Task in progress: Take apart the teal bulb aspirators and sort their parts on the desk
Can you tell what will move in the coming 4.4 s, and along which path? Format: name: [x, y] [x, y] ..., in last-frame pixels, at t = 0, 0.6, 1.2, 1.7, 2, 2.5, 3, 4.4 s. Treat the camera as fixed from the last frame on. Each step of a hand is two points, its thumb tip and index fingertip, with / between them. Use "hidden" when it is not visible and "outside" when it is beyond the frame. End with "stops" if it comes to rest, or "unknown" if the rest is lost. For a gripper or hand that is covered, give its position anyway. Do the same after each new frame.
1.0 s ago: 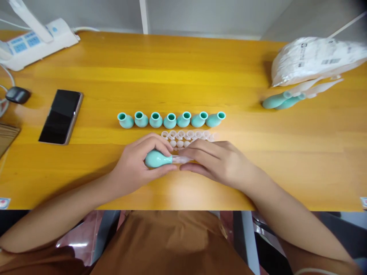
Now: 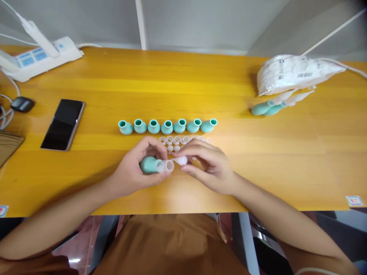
teal bulb: [149, 165] [150, 166] [152, 170] [152, 165] [154, 168] [153, 166] [156, 170] [157, 166]
clear plastic collar: [167, 166] [166, 165] [168, 169] [166, 165] [168, 168] [168, 167] [172, 170] [175, 165]
white nozzle tip: [181, 160] [174, 167] [175, 174] [174, 169] [174, 170] [175, 169] [224, 143] [214, 149]
left hand: [173, 173]/[164, 157] [173, 173]/[171, 165] [178, 177]/[173, 174] [176, 172]/[172, 170] [175, 172]/[173, 169] [173, 172]/[168, 165] [178, 179]/[169, 174] [171, 170]/[165, 161]
right hand: [179, 170]/[174, 159] [176, 174]/[173, 168] [180, 175]/[178, 174] [187, 161]/[188, 164] [186, 157]/[188, 161] [182, 172]/[177, 162] [218, 152]/[220, 144] [217, 151]/[220, 142]

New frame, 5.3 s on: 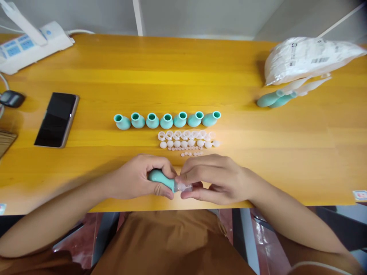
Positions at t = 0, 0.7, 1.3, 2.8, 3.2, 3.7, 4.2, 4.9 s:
teal bulb: [162, 180] [167, 174] [109, 110] [121, 108] stops
clear plastic collar: [182, 185] [220, 133] stops
teal bulb: [268, 99] [268, 99] [268, 99] [268, 99] [252, 118] [155, 165] [153, 162] [160, 167]
clear plastic collar: [287, 90] [287, 90] [287, 90] hidden [289, 103] [179, 160] [175, 153] [178, 157]
white nozzle tip: [300, 83] [300, 83] [300, 83] hidden hidden [187, 157] [182, 151] hidden
left hand: [178, 196]/[168, 184] [179, 186]/[178, 174] [105, 110]/[104, 93] [116, 104]/[121, 94] [116, 124]/[121, 114] [171, 171]/[171, 159] [172, 168]/[162, 154] [177, 179]/[170, 160]
right hand: [183, 202]/[179, 195] [218, 138]/[215, 136] [239, 136]/[240, 134] [283, 84]/[278, 85] [311, 73]/[293, 92] [181, 171]/[184, 159] [182, 163]/[175, 161] [182, 158]/[180, 165]

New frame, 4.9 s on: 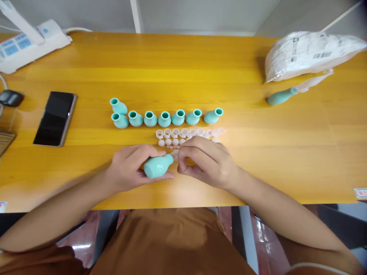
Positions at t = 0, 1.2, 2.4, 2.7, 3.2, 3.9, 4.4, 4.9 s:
clear plastic collar: [175, 155] [172, 150] [169, 147] [170, 148] [172, 151] [171, 150] [173, 152] [169, 150]
left hand: [175, 177]/[167, 158] [174, 171]/[164, 162] [169, 163]/[154, 155] [173, 166]/[155, 159] [172, 171]/[160, 164] [171, 167]/[162, 163] [173, 168]/[161, 165] [169, 162]/[154, 161]
right hand: [179, 157]/[178, 163] [178, 154]/[179, 157] [175, 156]/[169, 150] [176, 156]/[169, 153] [174, 159]/[177, 159] [176, 156]/[176, 157] [177, 155]/[178, 160] [185, 153]/[183, 160]

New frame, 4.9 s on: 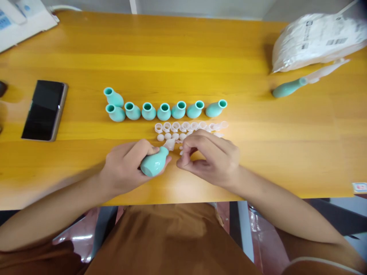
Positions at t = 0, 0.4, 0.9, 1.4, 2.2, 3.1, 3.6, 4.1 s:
teal bulb: [154, 163] [146, 159] [145, 159] [149, 154] [142, 162] [144, 166] [149, 169] [145, 166]
clear plastic collar: [169, 145] [161, 142] [161, 143] [172, 149] [154, 174] [156, 173] [160, 176] [155, 173]
white nozzle tip: [172, 141] [165, 139] [165, 140] [184, 145] [175, 160] [167, 163] [172, 169] [170, 166]
left hand: [168, 158]/[153, 157] [161, 153]/[147, 150] [161, 154]/[147, 149] [164, 157]/[156, 146] [168, 169]/[165, 159] [168, 169]/[171, 161] [174, 177]/[172, 168] [172, 174]/[170, 166]
right hand: [185, 148]/[184, 156] [188, 152]/[191, 161] [186, 150]/[188, 154] [178, 155]/[176, 142] [176, 164]/[180, 155] [178, 169]/[169, 164] [180, 168]/[178, 173] [179, 167]/[175, 166]

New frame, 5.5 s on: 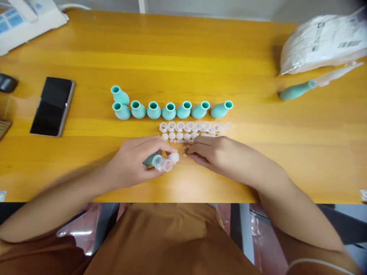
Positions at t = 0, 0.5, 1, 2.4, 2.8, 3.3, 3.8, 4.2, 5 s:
teal bulb: [153, 160] [158, 167] hidden [163, 167] [166, 177] [169, 175] [155, 146] [161, 155] [243, 105]
clear plastic collar: [165, 164] [166, 174] [167, 184] [181, 166] [187, 183] [261, 126] [233, 128] stops
white nozzle tip: [174, 157] [176, 162] hidden hidden [230, 138] stops
left hand: [173, 162]/[176, 158] [178, 170]/[182, 163] [177, 178]/[181, 170] [170, 172]/[175, 168] [175, 191]/[175, 174] [174, 188]/[181, 176] [165, 154]/[163, 139] [166, 166]/[159, 140] [160, 166]/[172, 141]
right hand: [190, 155]/[188, 158] [179, 180]/[179, 165] [222, 163]/[216, 163] [209, 172]/[212, 151] [186, 197]/[188, 189] [245, 137]/[247, 128] [230, 130]/[229, 126] [225, 138]/[224, 125] [256, 98]/[244, 97]

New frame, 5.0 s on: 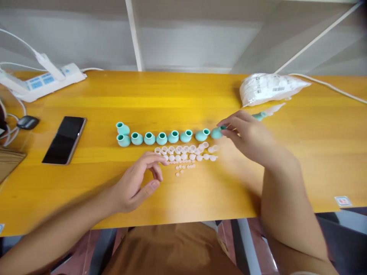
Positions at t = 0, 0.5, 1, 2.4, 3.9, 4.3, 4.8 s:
teal bulb aspirator with nozzle: [261, 116] [261, 116] [260, 116] [154, 188] [159, 198] [162, 196] [158, 183]
left hand: [157, 185]/[165, 163] [158, 184]/[169, 164] [160, 183]/[171, 167] [168, 194]/[165, 177] [169, 192]/[169, 182] [174, 193]/[170, 183] [170, 182]/[166, 175]
right hand: [225, 128]/[218, 127] [217, 134]/[213, 128] [267, 111]/[269, 104] [176, 182]/[173, 178] [177, 185]/[174, 183] [179, 184]/[174, 185] [184, 174]/[184, 181]

